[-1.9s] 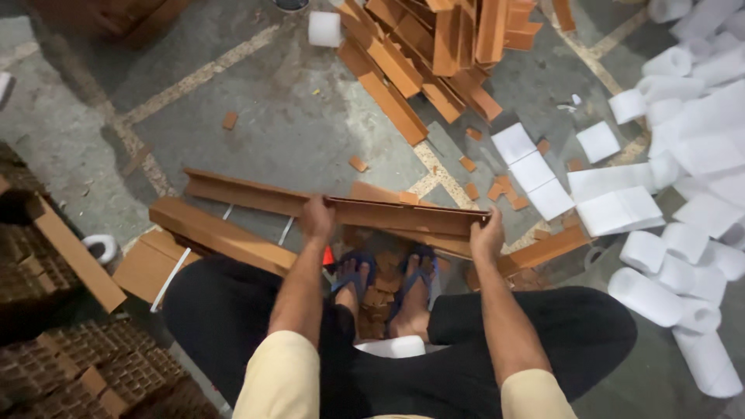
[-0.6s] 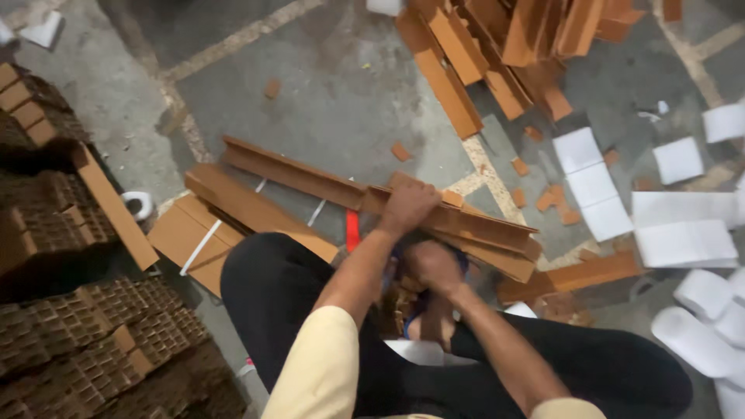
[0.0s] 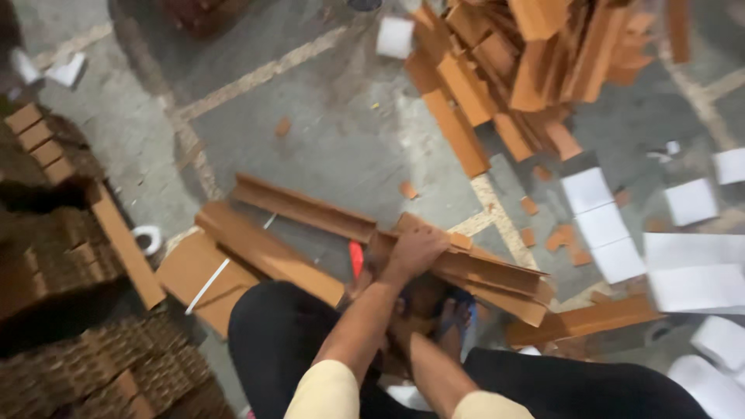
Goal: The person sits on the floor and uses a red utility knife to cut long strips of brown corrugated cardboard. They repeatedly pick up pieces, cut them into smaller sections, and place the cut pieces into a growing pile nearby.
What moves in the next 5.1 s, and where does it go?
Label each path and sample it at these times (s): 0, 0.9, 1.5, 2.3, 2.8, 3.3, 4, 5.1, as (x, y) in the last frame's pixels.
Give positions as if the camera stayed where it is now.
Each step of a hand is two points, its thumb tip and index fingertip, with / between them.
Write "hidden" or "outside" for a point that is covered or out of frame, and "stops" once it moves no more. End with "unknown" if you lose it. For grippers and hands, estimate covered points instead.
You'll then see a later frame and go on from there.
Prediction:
red utility knife: (356, 257) (473, 264) (464, 262) (463, 246) (477, 262) (481, 265) (478, 263) (452, 276)
notched cardboard template strip: (456, 267) (481, 299) (472, 285) (471, 279) (474, 301) (473, 275) (471, 291) (486, 293)
brown cardboard angle strip: (460, 256) (470, 249) (467, 248) (468, 248) (469, 250) (471, 244) (468, 248) (468, 241)
left hand: (439, 248)/(443, 244) (452, 241)/(450, 239) (452, 240)/(450, 240) (457, 242)/(451, 238) (460, 246)/(462, 243) (463, 243)/(463, 242) (463, 248)/(468, 244) (446, 244)/(455, 233)
right hand: (361, 313)/(361, 311) (474, 297)/(492, 278) (461, 290)/(474, 286) (464, 262)/(469, 263) (472, 287)/(488, 281) (474, 284)/(491, 278) (478, 286)/(488, 287) (467, 273)/(470, 265)

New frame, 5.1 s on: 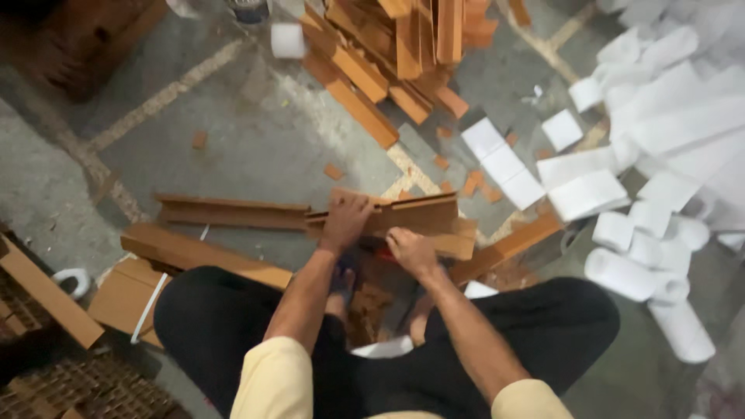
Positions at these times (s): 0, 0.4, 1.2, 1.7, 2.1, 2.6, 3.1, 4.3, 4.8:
red utility knife: (385, 253) (398, 264) stops
notched cardboard template strip: (382, 221) (386, 240) (409, 306) (409, 306) (409, 306) (406, 259) (298, 302) (365, 102) (475, 263)
brown cardboard angle strip: (383, 208) (380, 187) (460, 206) (432, 212) (393, 138) (337, 120) (370, 136) (397, 41) (397, 41)
brown cardboard angle strip: (233, 213) (233, 213) (233, 213) (233, 213) (233, 213) (233, 213) (233, 213) (233, 203) (355, 213)
left hand: (365, 216)/(370, 204) (368, 228)/(376, 218) (453, 223)/(458, 220) (431, 207)/(438, 205) (376, 157)/(377, 138) (334, 147)/(326, 116) (385, 185)/(366, 158) (268, 212)/(270, 205) (376, 201)/(385, 192)
right hand: (392, 240)/(393, 233) (398, 183)/(391, 179) (463, 221)/(463, 224) (456, 216)/(443, 215) (418, 274)/(411, 257) (430, 229)/(432, 224) (405, 185)/(405, 166) (422, 212)/(430, 199) (457, 217)/(465, 206)

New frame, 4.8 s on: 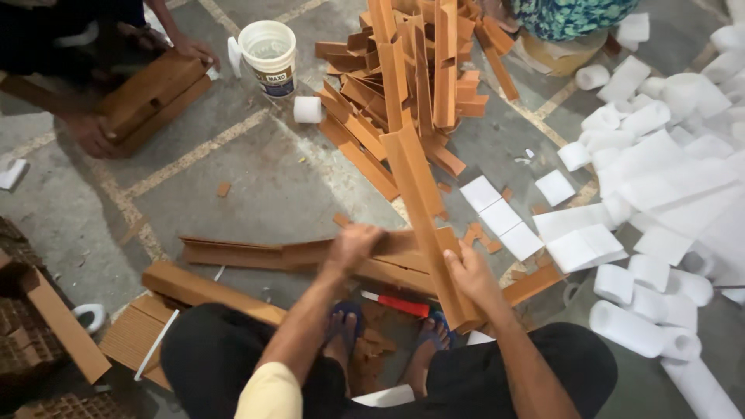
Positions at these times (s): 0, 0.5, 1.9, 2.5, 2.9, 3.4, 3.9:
notched cardboard template strip: (431, 227) (457, 302) (367, 287) (367, 292) (376, 282) (375, 281) (385, 286)
brown cardboard angle strip: (353, 247) (362, 268) (382, 260) (383, 264) (390, 258) stops
left hand: (373, 238)/(381, 230) (333, 243)/(335, 241) (326, 244)/(316, 228) (326, 244)/(324, 234) (325, 249)/(322, 236) (315, 250)/(315, 245) (316, 249)/(316, 248)
right hand: (448, 251)/(455, 242) (461, 279)/(461, 267) (416, 268)/(407, 257) (419, 272)/(410, 261) (419, 273)/(414, 265) (438, 274)/(456, 253) (446, 268)/(472, 257)

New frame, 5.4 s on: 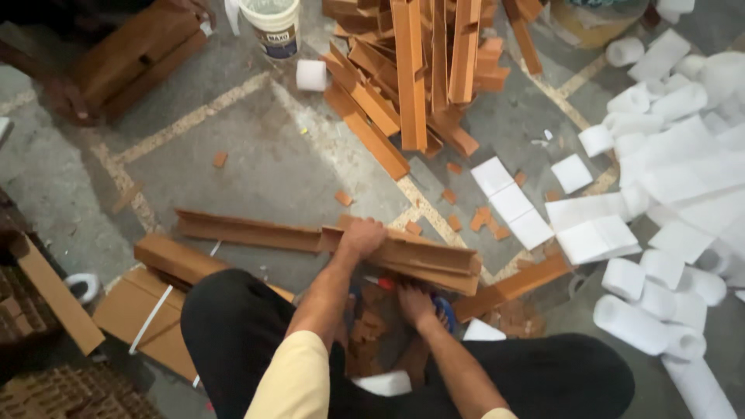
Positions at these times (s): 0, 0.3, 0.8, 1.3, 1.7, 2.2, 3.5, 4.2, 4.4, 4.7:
red utility knife: (387, 283) (388, 288) (403, 305) (435, 292) (432, 274) (406, 260) (403, 262) (411, 263) (409, 256) (409, 247)
left hand: (378, 236)/(377, 235) (376, 238)/(378, 237) (377, 240)/(381, 235) (381, 245)/(384, 242) (377, 241)/(380, 238) (381, 236)/(383, 237) (386, 237)/(388, 235) (393, 235)/(393, 232) (395, 235)/(397, 233) (394, 236)/(399, 233)
right hand: (399, 290)/(395, 271) (401, 285)/(398, 269) (416, 309)/(415, 307) (432, 300)/(431, 277) (427, 283)/(429, 273) (404, 272)/(415, 259) (404, 272)/(413, 271) (409, 272)/(419, 269) (410, 272)/(422, 265) (409, 266)/(419, 266)

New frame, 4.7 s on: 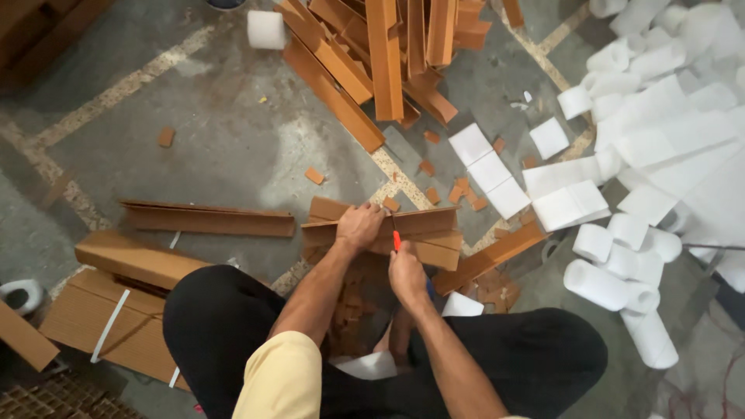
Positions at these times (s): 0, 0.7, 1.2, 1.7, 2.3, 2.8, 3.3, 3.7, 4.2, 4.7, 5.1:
red utility knife: (397, 241) (391, 292) (397, 282) (402, 272) stops
notched cardboard template strip: (381, 229) (387, 240) (397, 253) (394, 251) (364, 316) (364, 316) (364, 316) (364, 316) (364, 316) (372, 250) (388, 249)
brown cardboard angle strip: (382, 219) (392, 241) (408, 262) (404, 247) (524, 300) (502, 315) (487, 310) (422, 241) (449, 53) (471, 12) (471, 12)
left hand: (376, 219)/(381, 214) (378, 222)/(382, 216) (367, 242)/(376, 221) (375, 239)/(383, 227) (458, 237)/(450, 230) (440, 246)/(439, 236) (440, 230)/(442, 220) (375, 183)/(375, 173) (350, 185)/(343, 167) (266, 237)/(264, 216) (264, 240)/(262, 228)
right hand: (392, 250)/(402, 248) (392, 300)/(399, 292) (393, 247)/(390, 229) (394, 221)/(392, 221) (461, 231)/(460, 224) (442, 241)/(440, 236) (444, 231)/(433, 237) (397, 254)/(397, 231) (430, 152)/(438, 127) (411, 243)/(418, 230) (424, 237)/(418, 225)

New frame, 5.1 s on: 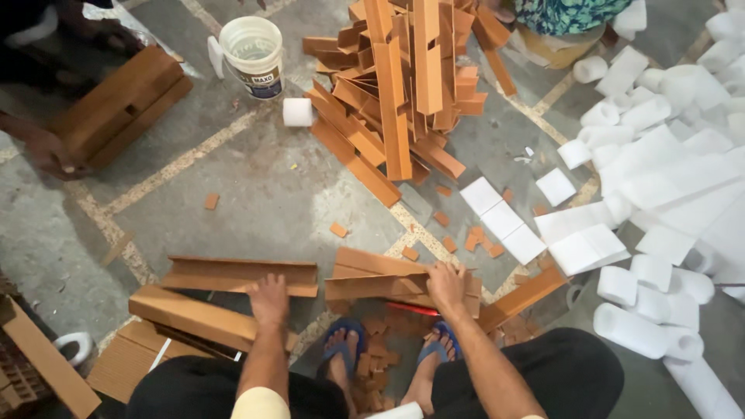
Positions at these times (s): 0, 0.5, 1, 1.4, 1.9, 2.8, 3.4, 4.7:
red utility knife: (414, 310) (414, 310) (414, 310) (414, 310) (414, 310) (414, 310) (386, 314) (404, 294)
notched cardboard template strip: (393, 286) (426, 294) (398, 351) (408, 321) (395, 295) (399, 286) (394, 275) (393, 281)
brown cardboard angle strip: (242, 275) (365, 250) (375, 276) (398, 278) (391, 277) (397, 270) stops
left hand: (280, 288)/(279, 277) (379, 237)/(388, 227) (361, 266)/(369, 262) (362, 268)/(368, 266) (339, 276)/(343, 274) (314, 263)/(317, 264) (380, 261)/(382, 256) (385, 266)/(385, 267)
right hand: (432, 278)/(426, 268) (447, 279)/(440, 268) (438, 319)/(425, 306) (433, 299)/(425, 290) (439, 281)/(435, 273) (463, 279)/(483, 261) (401, 310)/(398, 301) (402, 307)/(411, 296)

